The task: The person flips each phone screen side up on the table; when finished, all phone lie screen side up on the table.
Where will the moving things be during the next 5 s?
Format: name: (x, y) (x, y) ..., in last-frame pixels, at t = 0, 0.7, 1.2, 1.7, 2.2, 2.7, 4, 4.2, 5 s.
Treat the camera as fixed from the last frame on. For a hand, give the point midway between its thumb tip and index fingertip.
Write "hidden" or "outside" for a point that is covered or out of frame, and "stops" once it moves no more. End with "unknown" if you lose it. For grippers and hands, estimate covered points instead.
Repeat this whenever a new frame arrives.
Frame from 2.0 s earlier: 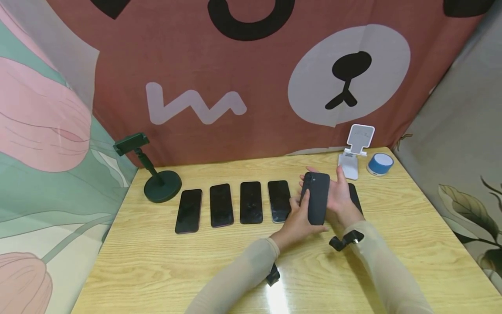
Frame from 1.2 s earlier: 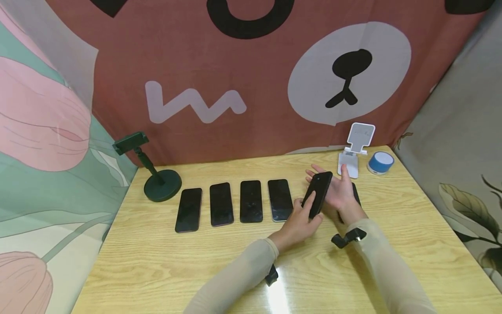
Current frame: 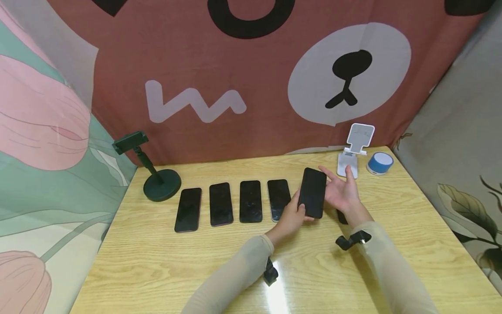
right hand: (335, 164) (339, 164) (341, 164) (340, 163) (338, 164) (334, 166) (348, 162) (353, 160) (373, 161)

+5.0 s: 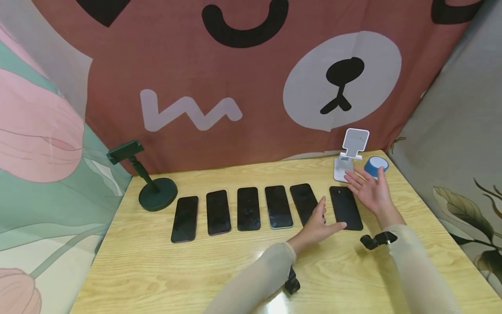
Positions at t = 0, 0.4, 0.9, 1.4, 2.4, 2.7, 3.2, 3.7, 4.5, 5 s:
black smartphone: (345, 208) (345, 208) (345, 208) (345, 208) (363, 209) (363, 206) (365, 212) (366, 210) (358, 204) (358, 203)
left hand: (337, 209) (344, 216) (353, 219) (346, 217) (349, 219) (348, 218) (352, 221) (353, 218) (347, 211) (347, 207)
right hand: (369, 166) (373, 171) (366, 175) (362, 176) (354, 176) (356, 181) (360, 186) (359, 183) (361, 175) (364, 175)

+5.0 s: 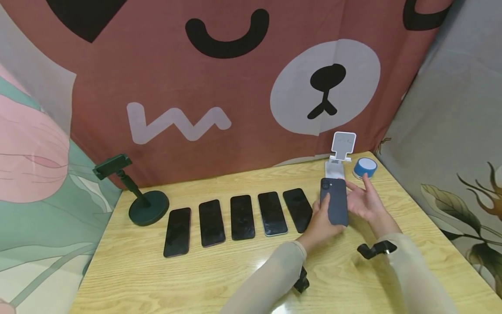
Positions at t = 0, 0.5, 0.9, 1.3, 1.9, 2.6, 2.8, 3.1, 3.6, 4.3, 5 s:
left hand: (339, 209) (336, 204) (335, 203) (342, 208) (344, 213) (338, 199) (331, 198) (326, 202) (331, 207) (341, 215) (343, 216)
right hand: (354, 177) (350, 178) (347, 175) (342, 171) (342, 169) (348, 174) (351, 175) (355, 175) (357, 173) (358, 174) (358, 179)

